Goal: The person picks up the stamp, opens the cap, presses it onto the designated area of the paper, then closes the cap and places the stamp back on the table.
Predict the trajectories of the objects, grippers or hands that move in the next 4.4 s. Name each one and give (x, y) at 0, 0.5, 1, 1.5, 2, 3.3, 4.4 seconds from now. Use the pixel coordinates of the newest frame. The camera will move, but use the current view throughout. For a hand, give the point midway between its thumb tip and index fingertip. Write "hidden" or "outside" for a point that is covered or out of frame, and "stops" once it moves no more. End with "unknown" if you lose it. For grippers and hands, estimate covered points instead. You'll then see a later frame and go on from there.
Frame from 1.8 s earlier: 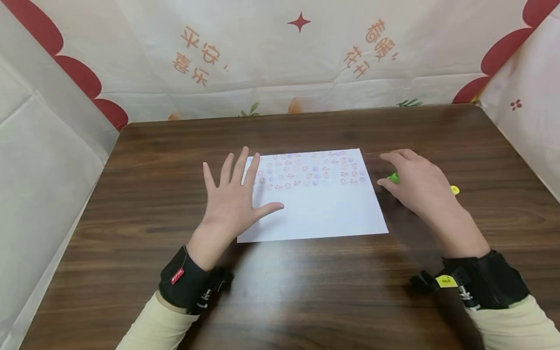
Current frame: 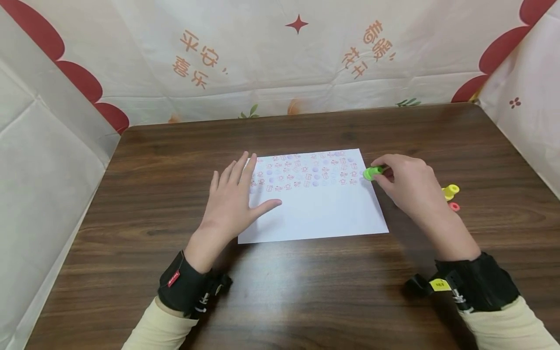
green stamp: (373, 172) (359, 163) (336, 167) (311, 186) (305, 191) (301, 187) (273, 183)
green stamp cap: (367, 175) (350, 164) (326, 168) (302, 187) (297, 191) (250, 184) (233, 183)
left hand: (276, 177) (271, 164) (287, 169) (309, 183) (312, 191) (265, 184) (248, 182)
right hand: (384, 173) (370, 165) (349, 169) (324, 187) (316, 191) (311, 187) (281, 183)

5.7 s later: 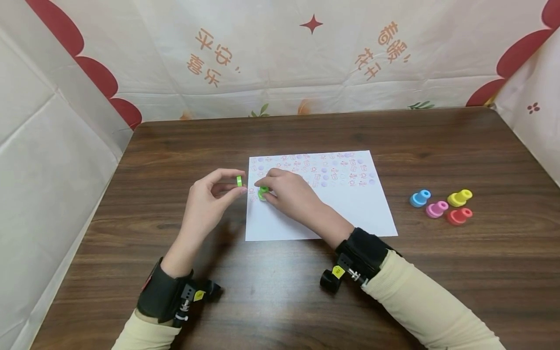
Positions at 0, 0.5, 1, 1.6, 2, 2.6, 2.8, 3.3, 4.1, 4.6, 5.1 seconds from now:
green stamp: (263, 193) (261, 194) (261, 195) (259, 196) (258, 196) (259, 197) (259, 197) (259, 197) (259, 196) (266, 181) (284, 167)
green stamp cap: (239, 181) (239, 180) (243, 179) (243, 176) (245, 176) (248, 178) (248, 178) (248, 177) (248, 178) (246, 179) (249, 175)
left hand: (253, 181) (254, 181) (257, 179) (257, 177) (259, 177) (263, 178) (263, 179) (262, 179) (262, 179) (261, 180) (264, 177)
right hand: (269, 189) (268, 192) (270, 194) (270, 193) (269, 192) (268, 192) (268, 192) (268, 190) (269, 192) (273, 182) (289, 170)

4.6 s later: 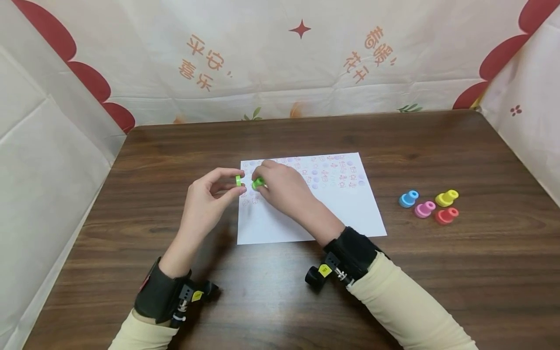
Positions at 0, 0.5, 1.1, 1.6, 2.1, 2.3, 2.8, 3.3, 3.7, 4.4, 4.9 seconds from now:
green stamp: (258, 183) (276, 168) (290, 168) (300, 172) (308, 175) (308, 175) (309, 173) (305, 173) (300, 174) (290, 181) (287, 182)
green stamp cap: (238, 181) (241, 177) (244, 177) (247, 179) (249, 180) (252, 181) (256, 180) (261, 179) (268, 181) (275, 181) (276, 182)
left hand: (253, 181) (256, 178) (259, 177) (261, 180) (263, 181) (265, 181) (270, 181) (276, 181) (283, 182) (289, 181) (290, 183)
right hand: (265, 184) (281, 171) (296, 170) (306, 175) (313, 177) (313, 177) (314, 174) (313, 173) (308, 175) (296, 180) (294, 183)

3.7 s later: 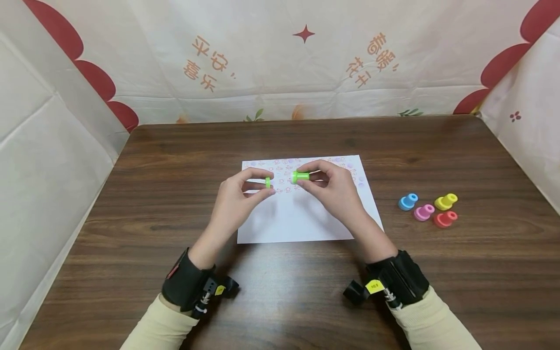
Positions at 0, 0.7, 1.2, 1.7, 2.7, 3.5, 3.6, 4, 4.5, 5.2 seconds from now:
green stamp: (300, 177) (289, 183) (287, 184) (286, 184) (268, 178) (242, 166) (240, 165) (226, 156) (208, 155) (199, 168)
green stamp cap: (268, 183) (275, 183) (276, 184) (276, 185) (258, 179) (235, 172) (235, 171) (221, 163) (206, 162) (200, 173)
left hand: (282, 184) (289, 184) (289, 185) (291, 186) (273, 180) (249, 171) (247, 171) (233, 161) (220, 159) (213, 170)
right hand: (307, 178) (296, 183) (293, 185) (292, 185) (307, 179) (332, 166) (334, 165) (341, 159) (354, 155) (368, 155)

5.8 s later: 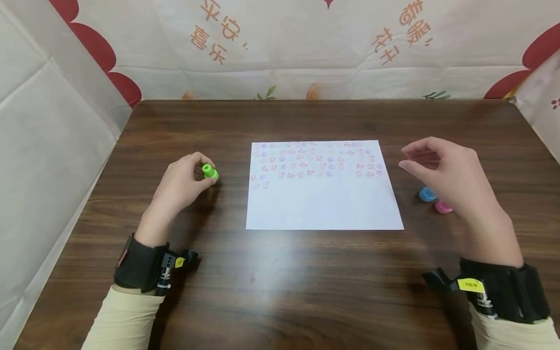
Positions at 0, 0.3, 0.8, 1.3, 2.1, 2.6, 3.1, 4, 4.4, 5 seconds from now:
green stamp: (209, 171) (210, 179) (209, 183) stops
green stamp cap: (212, 176) (212, 184) (211, 187) stops
blue stamp: (428, 193) (428, 193) (428, 193) (428, 193) (430, 192) (432, 190) (430, 191) (419, 183) (402, 178) (365, 170)
blue stamp cap: (426, 197) (426, 197) (426, 197) (426, 197) (425, 197) (426, 195) (425, 195) (411, 186) (393, 181) (356, 171)
left hand: (222, 174) (222, 182) (222, 185) (221, 185) (221, 178) (226, 170) (226, 176) (233, 177) (244, 178) (266, 179)
right hand: (411, 159) (424, 168) (430, 176) (424, 183) (435, 188) (436, 190) (434, 191) (424, 186) (405, 181) (371, 172)

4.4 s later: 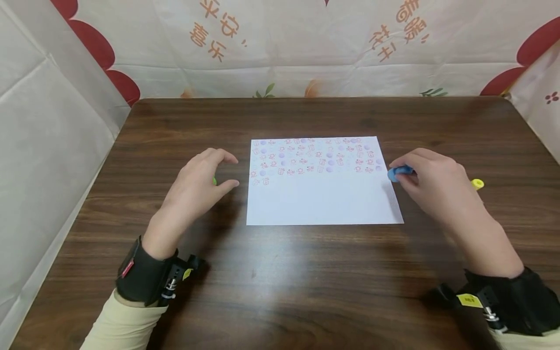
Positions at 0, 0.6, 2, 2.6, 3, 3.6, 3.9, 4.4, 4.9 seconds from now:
blue stamp: (401, 172) (365, 164) (310, 177) (302, 185) (316, 172) (336, 172) (316, 173) (290, 169) (277, 171)
blue stamp cap: (392, 175) (356, 166) (298, 180) (291, 186) (259, 174) (226, 177) (220, 179) (217, 183) (217, 185)
left hand: (245, 174) (267, 174) (313, 181) (303, 187) (267, 178) (236, 180) (231, 182) (229, 186) (230, 188)
right hand: (404, 175) (370, 166) (319, 177) (312, 185) (330, 174) (347, 172) (327, 172) (300, 167) (283, 172)

